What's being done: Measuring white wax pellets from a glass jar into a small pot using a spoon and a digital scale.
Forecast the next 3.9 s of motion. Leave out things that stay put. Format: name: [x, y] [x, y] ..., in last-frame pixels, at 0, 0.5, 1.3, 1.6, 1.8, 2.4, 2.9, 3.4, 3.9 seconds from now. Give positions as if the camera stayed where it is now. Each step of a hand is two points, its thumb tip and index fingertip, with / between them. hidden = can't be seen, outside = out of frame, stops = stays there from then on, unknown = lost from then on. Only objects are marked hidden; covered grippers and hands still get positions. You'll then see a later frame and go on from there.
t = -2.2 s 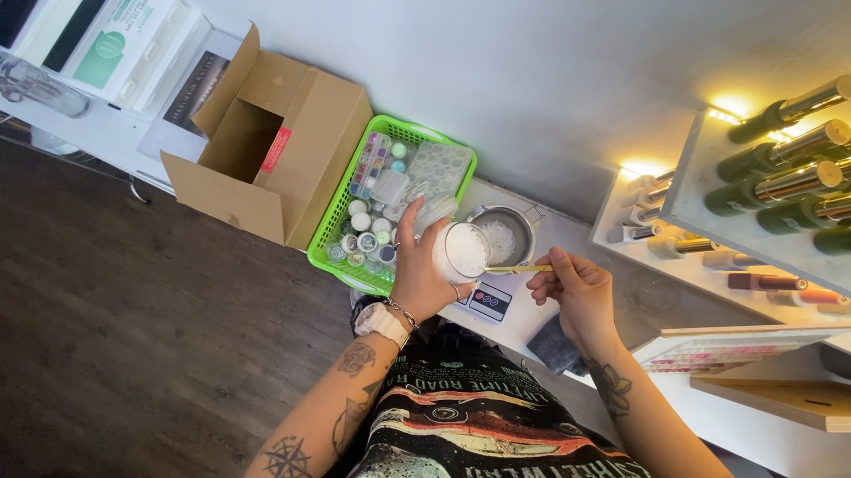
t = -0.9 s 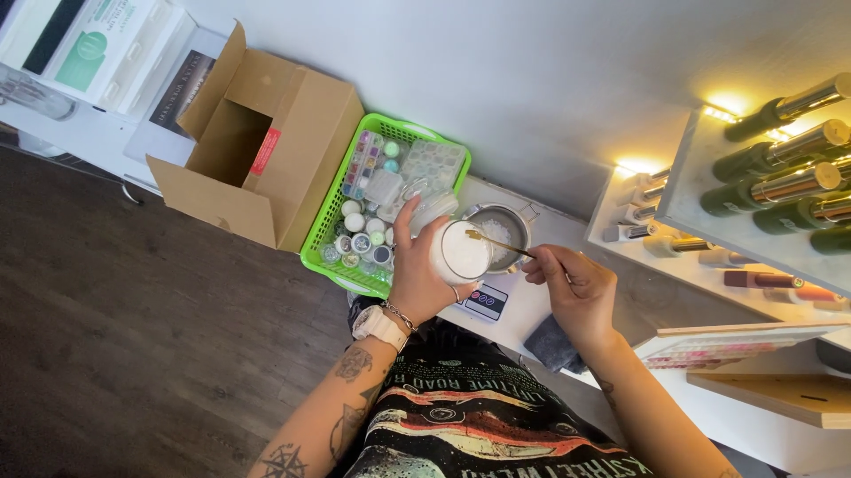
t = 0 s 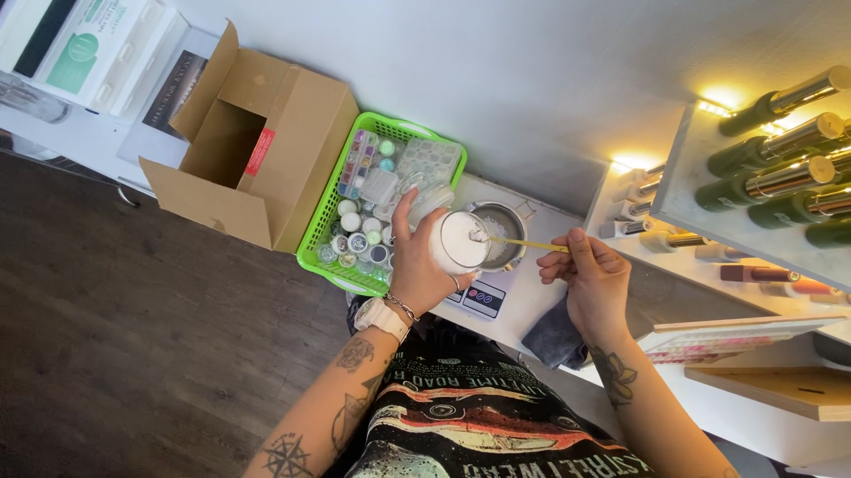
glass jar of white wax pellets: [459, 242] [439, 248] [457, 252] [465, 254] [466, 253] [447, 245] [445, 250] [454, 254] [464, 246]
clear glass jar lid: [432, 202] [412, 214] [433, 210] [441, 210] [442, 211] [418, 209] [418, 212] [430, 212] [438, 205]
small gold spoon: [528, 243] [528, 257] [494, 236] [498, 243] [501, 246] [542, 233] [508, 247] [501, 259] [528, 240]
left hand: [472, 276]/[443, 211] [454, 280]/[424, 219] [471, 287]/[443, 219] [476, 288]/[452, 220] [476, 286]/[454, 219] [463, 278]/[433, 217] [460, 283]/[430, 220] [472, 289]/[441, 221] [476, 282]/[446, 216]
right hand: [579, 233]/[555, 243] [529, 259]/[529, 249] [527, 246]/[515, 239] [534, 239]/[515, 240] [541, 239]/[523, 242] [580, 236]/[563, 236] [547, 250]/[535, 248] [535, 245]/[517, 252] [574, 229]/[554, 234]

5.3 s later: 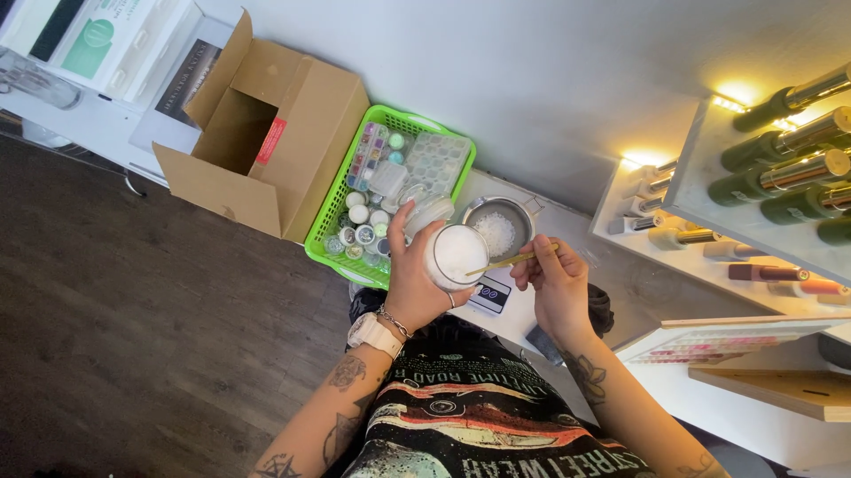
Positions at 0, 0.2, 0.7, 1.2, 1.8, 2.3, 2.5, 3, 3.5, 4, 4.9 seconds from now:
glass jar of white wax pellets: [456, 256] [460, 257] [451, 253] [441, 260] [469, 269] [476, 257] [459, 252] [428, 253] [459, 247] [467, 240] [451, 232]
clear glass jar lid: [431, 214] [435, 215] [423, 217] [413, 225] [445, 223] [451, 216] [434, 214] [396, 220] [433, 205] [442, 199] [426, 194]
small gold spoon: [505, 262] [513, 258] [556, 240] [530, 243] [510, 267] [538, 248] [558, 237] [530, 242] [500, 246] [519, 242] [536, 238]
left hand: [471, 291]/[442, 223] [474, 292]/[445, 223] [466, 286]/[436, 226] [455, 292]/[425, 232] [482, 302]/[457, 234] [488, 294]/[462, 227] [475, 287]/[446, 225] [447, 282]/[410, 225] [472, 282]/[443, 215] [478, 275]/[454, 209] [462, 264]/[439, 202]
right hand: [544, 240]/[527, 252] [554, 237]/[535, 250] [603, 232]/[581, 238] [566, 243]/[552, 244] [548, 252]/[528, 260] [584, 237]/[564, 244] [599, 230]/[579, 237] [549, 248]/[544, 245] [535, 228]/[520, 240] [562, 228]/[544, 237] [559, 241]/[551, 242]

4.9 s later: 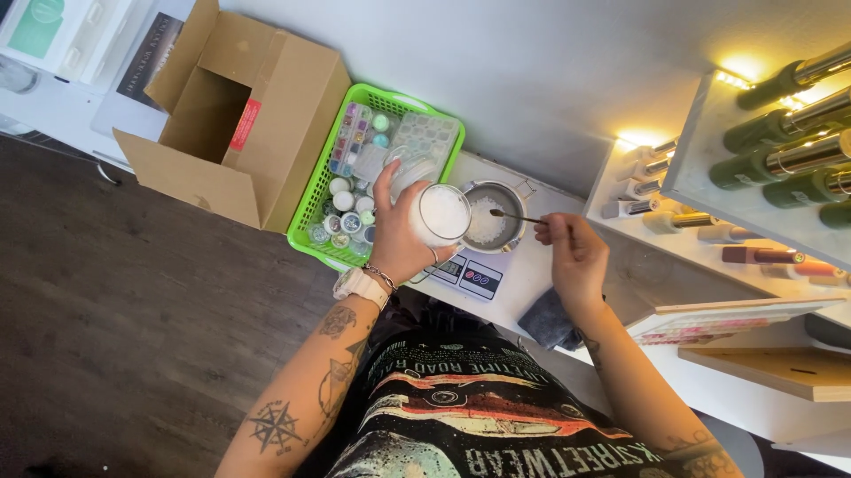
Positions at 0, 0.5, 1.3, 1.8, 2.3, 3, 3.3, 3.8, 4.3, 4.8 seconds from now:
glass jar of white wax pellets: [440, 215] [454, 215] [457, 209] [440, 203] [458, 213] [467, 219] [453, 213] [448, 213] [465, 218] [468, 219]
clear glass jar lid: [414, 175] [433, 171] [434, 166] [415, 161] [436, 167] [444, 172] [428, 170] [422, 172] [442, 171] [446, 174]
small gold spoon: [528, 219] [503, 211] [534, 202] [520, 219] [510, 212] [520, 214] [551, 207] [523, 217] [506, 218] [519, 214]
left hand: [453, 247]/[428, 184] [462, 252]/[445, 182] [467, 245]/[449, 177] [452, 238]/[428, 174] [468, 248]/[449, 179] [475, 253]/[457, 185] [464, 247]/[442, 183] [458, 246]/[435, 183] [473, 255]/[454, 185] [477, 255]/[458, 186]
right hand: [551, 221]/[543, 222] [545, 193]/[527, 203] [582, 188]/[563, 197] [536, 223]/[534, 222] [551, 203]/[536, 209] [567, 199]/[548, 209] [598, 197]/[576, 206] [536, 224]/[535, 223] [548, 203]/[531, 210] [569, 199]/[551, 207]

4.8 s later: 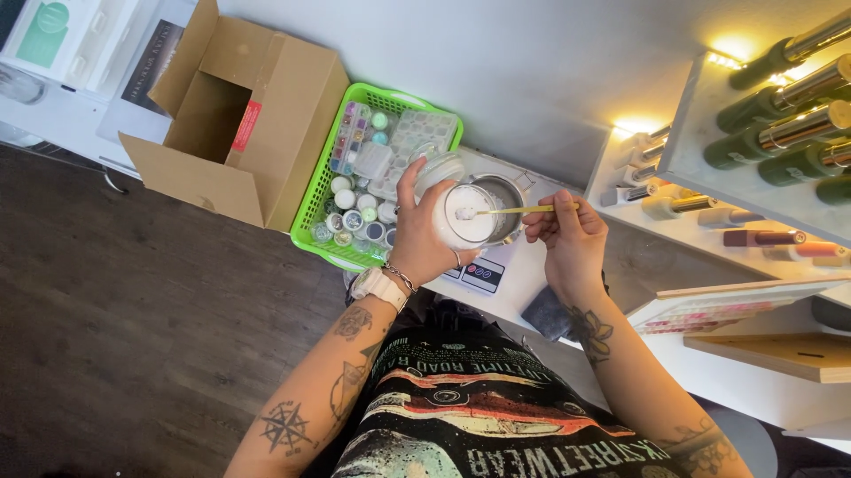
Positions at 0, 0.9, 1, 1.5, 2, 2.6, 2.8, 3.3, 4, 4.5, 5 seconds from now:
glass jar of white wax pellets: [464, 216] [449, 220] [455, 223] [477, 264] [476, 280] [461, 291] [459, 329] [456, 351] [492, 319] [550, 327] [566, 291]
clear glass jar lid: [440, 171] [424, 177] [431, 177] [459, 205] [455, 216] [443, 219] [453, 243] [485, 256] [530, 315] [574, 335] [580, 292]
small gold spoon: [515, 210] [518, 209] [511, 215] [494, 270] [526, 311] [643, 275] [599, 251] [519, 206] hidden hidden [569, 398]
left hand: [474, 252]/[453, 183] [461, 254]/[437, 188] [469, 261]/[443, 190] [495, 309]/[471, 219] [497, 327]/[469, 234] [487, 337]/[461, 237] [472, 386]/[466, 270] [468, 410]/[478, 295] [505, 373]/[501, 266] [537, 374]/[560, 297] [556, 329]/[558, 266]
right hand: [564, 193]/[546, 203] [569, 197]/[551, 203] [565, 201]/[545, 208] [508, 285]/[506, 278] [557, 370]/[559, 335] [781, 255]/[707, 274] [536, 198]/[513, 208] [505, 225]/[475, 227] [513, 326]/[541, 279] [566, 383]/[612, 309] [554, 339]/[558, 315]

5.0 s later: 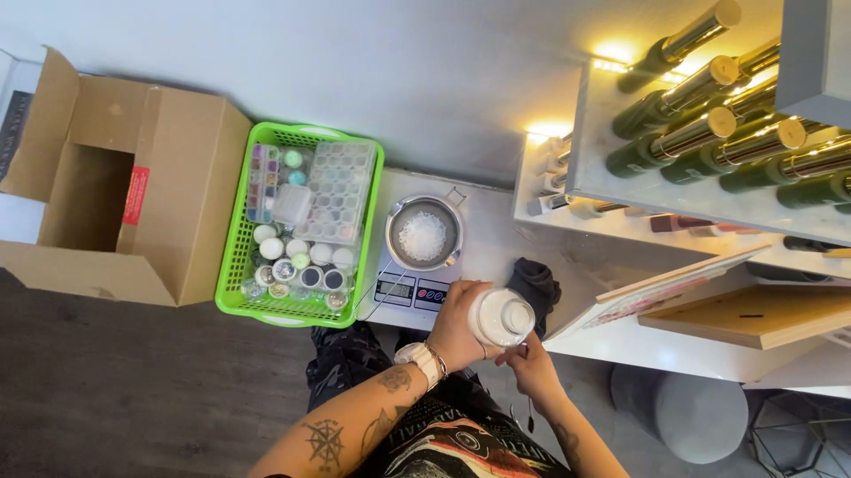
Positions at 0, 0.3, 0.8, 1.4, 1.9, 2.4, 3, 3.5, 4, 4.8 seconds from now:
glass jar of white wax pellets: [496, 316] [501, 296] [509, 277] [476, 295] [476, 295] [476, 295] [476, 295] [476, 295] [476, 295] hidden
clear glass jar lid: [508, 316] [508, 294] [514, 278] [486, 297] [486, 297] [486, 297] [486, 297] [486, 297] [486, 297] hidden
small gold spoon: [529, 414] [539, 405] [538, 408] [509, 383] [462, 341] [459, 358] [428, 355] [534, 475] outside outside
small steel melting pot: [424, 232] [424, 232] [424, 232] [424, 232] [413, 243] [407, 243] [411, 226] [482, 291] outside outside
left hand: [498, 352]/[489, 287] [506, 330]/[492, 268] [518, 309]/[492, 250] [397, 326]/[370, 285] [380, 309]/[368, 297] [369, 303]/[367, 294] [377, 282]/[371, 284] [422, 321]/[407, 318] outside outside
right hand: [506, 355]/[507, 328] [507, 340]/[503, 324] [506, 344]/[523, 305] [488, 364]/[491, 351] [475, 320]/[453, 312] [498, 333]/[475, 328] [471, 349]/[453, 334] outside outside outside

